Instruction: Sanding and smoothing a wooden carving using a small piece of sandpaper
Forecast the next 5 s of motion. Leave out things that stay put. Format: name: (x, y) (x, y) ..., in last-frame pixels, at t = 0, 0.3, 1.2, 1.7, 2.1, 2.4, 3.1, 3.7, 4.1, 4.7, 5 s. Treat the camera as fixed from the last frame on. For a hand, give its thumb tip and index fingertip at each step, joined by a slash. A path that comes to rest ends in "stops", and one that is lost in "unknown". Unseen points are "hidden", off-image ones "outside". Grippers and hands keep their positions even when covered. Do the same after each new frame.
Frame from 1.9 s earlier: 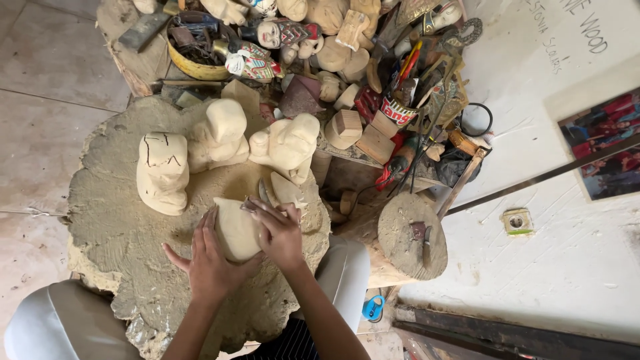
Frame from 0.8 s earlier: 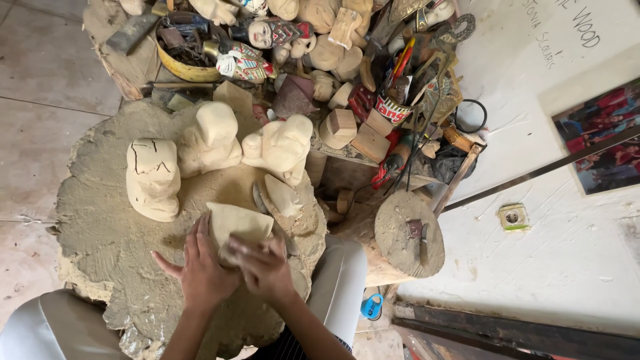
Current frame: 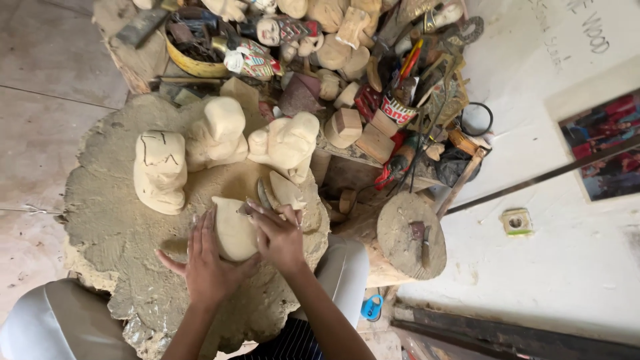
small dark sandpaper piece: (246, 209) (233, 210) (233, 202) (236, 210) (244, 212) (234, 254) (245, 220) (258, 206) (261, 211) (259, 205) (275, 210)
left hand: (262, 256)/(211, 210) (260, 258)/(205, 216) (260, 256)/(199, 216) (258, 260)/(199, 214) (261, 256)/(200, 214) (254, 269)/(200, 215) (258, 262)/(199, 218) (258, 258)/(198, 220) (261, 259)/(200, 217) (258, 258)/(200, 221) (263, 266)/(218, 209)
right hand: (261, 217)/(248, 215) (247, 222)/(229, 216) (245, 209)/(227, 202) (249, 220)/(236, 209) (254, 219)/(247, 213) (249, 256)/(238, 255) (255, 228)/(245, 227) (260, 220)/(253, 217) (265, 225)/(256, 219) (265, 217)/(254, 206) (281, 222)/(277, 221)

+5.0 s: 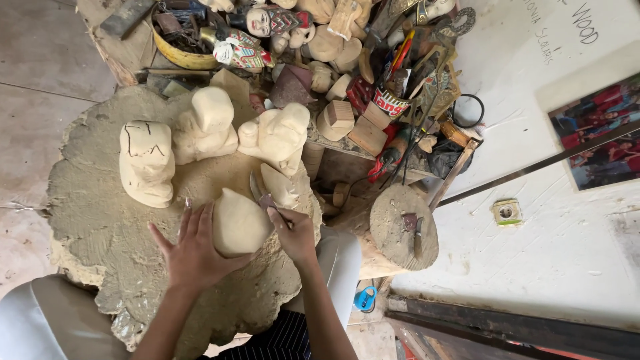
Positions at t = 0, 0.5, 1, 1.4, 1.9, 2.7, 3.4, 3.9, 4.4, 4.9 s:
pale wooden figure carving: (240, 224) (214, 246) (210, 241) stops
small dark sandpaper piece: (267, 202) (258, 243) (249, 227) (253, 251) (252, 241) (245, 211) (251, 246) (252, 248) (254, 242) (255, 242)
left hand: (255, 258)/(209, 201) (233, 233)/(225, 205) (230, 223)/(224, 207) (230, 219)/(225, 205) (233, 220)/(226, 207) (230, 221)/(227, 208) (235, 223)/(235, 206) stops
right hand: (273, 213)/(269, 212) (259, 252)/(264, 276) (249, 236)/(249, 223) (251, 262)/(256, 247) (251, 252)/(254, 237) (247, 216)/(246, 207) (249, 259)/(254, 243) (252, 260)/(254, 248) (256, 252)/(257, 241) (254, 253)/(256, 238)

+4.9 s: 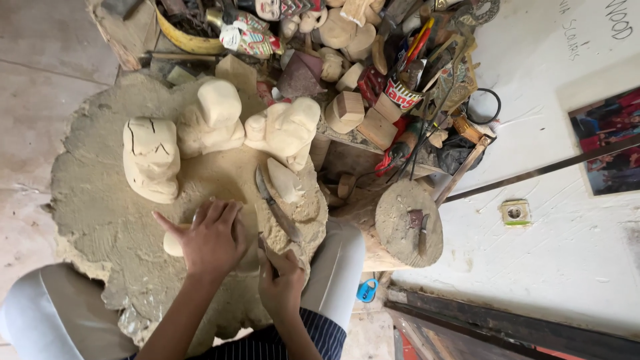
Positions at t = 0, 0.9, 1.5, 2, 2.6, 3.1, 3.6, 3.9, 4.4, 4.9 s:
small dark sandpaper piece: (262, 243) (262, 242) (263, 240) (266, 236) (266, 218) (267, 213) (264, 209) (269, 248) stops
right hand: (261, 254)/(263, 239) (262, 255)/(261, 249) (266, 249)/(264, 240) (270, 243)/(261, 247) (267, 225)/(269, 250) (267, 221)/(261, 236) (265, 217)/(261, 228) (272, 255)/(264, 271) (270, 252)/(264, 276) (269, 259)/(270, 281)

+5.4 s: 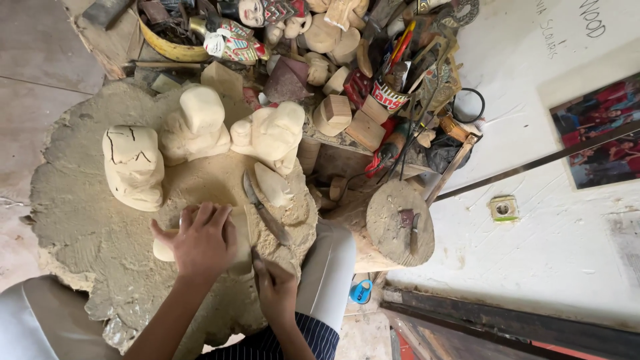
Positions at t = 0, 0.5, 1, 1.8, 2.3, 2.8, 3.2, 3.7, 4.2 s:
pale wooden figure carving: (208, 241) (209, 243) (209, 241) (216, 247) (219, 244) (209, 240) (205, 235) (199, 228) (199, 234)
small dark sandpaper piece: (255, 256) (257, 256) (257, 254) (286, 250) (310, 251) (298, 245) (274, 243) (279, 246) (277, 239)
left hand: (229, 223)/(230, 209) (229, 226)/(231, 211) (228, 222)/(229, 212) (251, 290)/(241, 206) (222, 292)/(209, 214) (225, 276)/(220, 210) (238, 269)/(228, 200) (249, 259)/(257, 221) (200, 219)/(201, 195)
right hand: (256, 262)/(254, 280) (258, 262)/(257, 284) (262, 255)/(253, 274) (289, 254)/(293, 277) (314, 257)/(313, 276) (304, 254)/(299, 251) (278, 253)/(271, 253) (284, 253)/(276, 259) (280, 248)/(273, 248)

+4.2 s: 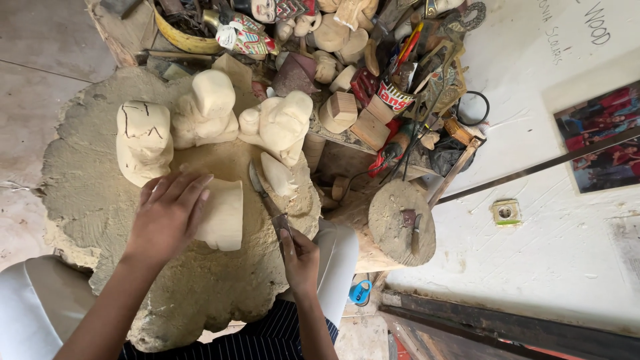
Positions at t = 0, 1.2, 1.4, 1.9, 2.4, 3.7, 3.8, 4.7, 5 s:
small dark sandpaper piece: (281, 225) (225, 186) (229, 192) (232, 181) (234, 198) (243, 179) (246, 181) (253, 200) (233, 175)
left hand: (207, 198)/(208, 175) (216, 193)/(210, 186) stops
right hand: (283, 233)/(276, 234) (226, 194)/(224, 181) (234, 201)/(227, 184) (236, 188)/(233, 178) (241, 213)/(234, 195) (246, 190)/(242, 177) (249, 195)/(244, 183) (258, 211)/(253, 191) (241, 187)/(230, 170)

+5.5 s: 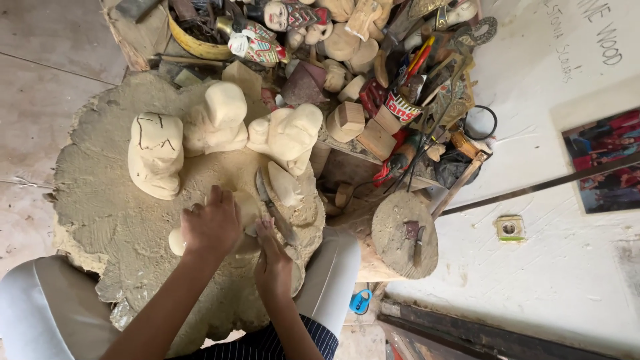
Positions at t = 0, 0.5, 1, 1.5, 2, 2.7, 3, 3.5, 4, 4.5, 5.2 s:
small dark sandpaper piece: (253, 229) (238, 187) (268, 243) (255, 193) (265, 222) (241, 181) (251, 207) (256, 229) (245, 194) (271, 259) (278, 247)
left hand: (240, 208)/(224, 192) (235, 204)/(225, 200) (231, 198)/(226, 198) (235, 198)/(224, 194) (232, 198)/(222, 199) (232, 199)/(226, 195) (231, 199)/(224, 202) (241, 202)/(226, 197) (238, 205)/(223, 198) (235, 198)/(223, 198) (265, 231)/(268, 202)
right hand: (267, 242)/(260, 224) (249, 192)/(236, 180) (276, 259)/(267, 244) (262, 211)/(256, 192) (272, 236)/(266, 218) (247, 188)/(235, 179) (264, 219)/(253, 206) (268, 244)/(261, 226) (251, 197)/(241, 190) (283, 270)/(278, 258) (287, 240)/(281, 233)

